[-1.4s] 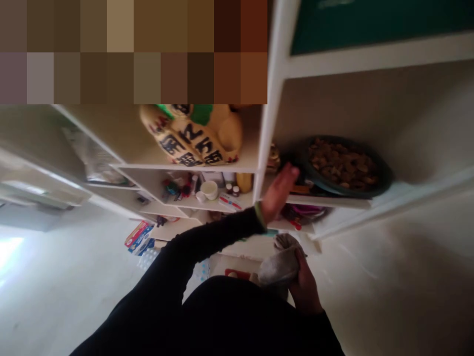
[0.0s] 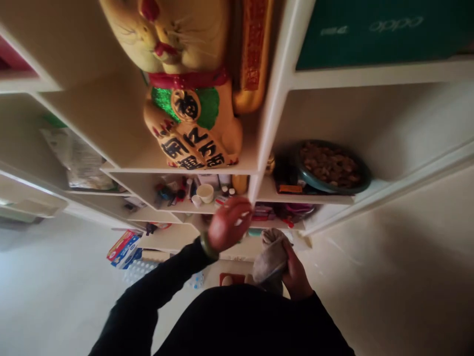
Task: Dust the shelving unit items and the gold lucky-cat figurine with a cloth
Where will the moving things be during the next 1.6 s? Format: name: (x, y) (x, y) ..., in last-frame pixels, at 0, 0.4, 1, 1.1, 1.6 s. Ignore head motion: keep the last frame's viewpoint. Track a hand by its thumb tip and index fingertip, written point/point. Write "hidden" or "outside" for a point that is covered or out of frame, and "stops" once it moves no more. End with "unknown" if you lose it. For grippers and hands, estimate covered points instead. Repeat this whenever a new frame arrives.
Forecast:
light grey cloth: (270, 261) (289, 271) (280, 209) (253, 211) (136, 229)
left hand: (245, 210)/(250, 211) (288, 175)/(293, 174) (281, 231)/(273, 205) (249, 222)/(244, 218) (92, 231)/(118, 215)
right hand: (279, 238)/(269, 236) (293, 264)/(297, 248) (290, 209)/(276, 201) (257, 210)/(258, 196) (175, 204)/(177, 188)

